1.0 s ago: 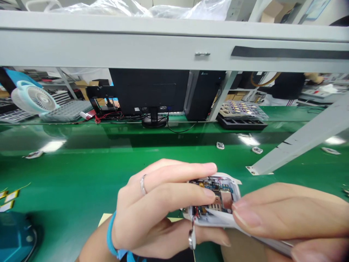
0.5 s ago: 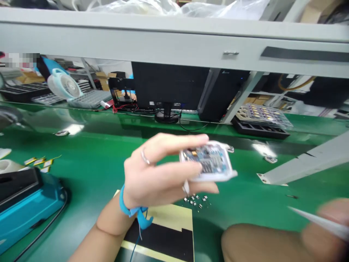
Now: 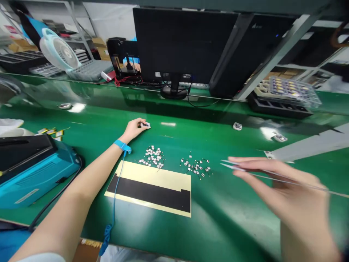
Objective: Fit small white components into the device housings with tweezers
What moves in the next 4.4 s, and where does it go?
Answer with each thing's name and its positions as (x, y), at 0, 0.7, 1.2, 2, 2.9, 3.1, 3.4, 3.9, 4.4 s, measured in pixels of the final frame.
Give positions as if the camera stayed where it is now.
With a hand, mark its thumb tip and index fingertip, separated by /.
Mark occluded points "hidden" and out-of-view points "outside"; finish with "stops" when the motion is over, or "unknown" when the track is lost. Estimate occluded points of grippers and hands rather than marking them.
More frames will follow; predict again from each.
metal tweezers with yellow end: (278, 177) (216, 181) (187, 199) (203, 170) (204, 171) (212, 167) (214, 173) (193, 203) (187, 205)
left hand: (151, 126)/(148, 124) (165, 162)/(162, 166) (189, 171)/(193, 171) (192, 176)/(196, 168) (193, 179)/(195, 174) (193, 178)/(196, 173) (180, 169)/(187, 166) (165, 164)/(162, 168) (185, 173)/(190, 172)
right hand: (239, 174)/(243, 167) (202, 185)/(200, 186) (193, 197)/(189, 191) (196, 174)/(196, 178) (194, 178)/(196, 181) (195, 175)/(202, 180) (201, 174)/(208, 179) (196, 200)/(191, 190) (191, 196)/(186, 191)

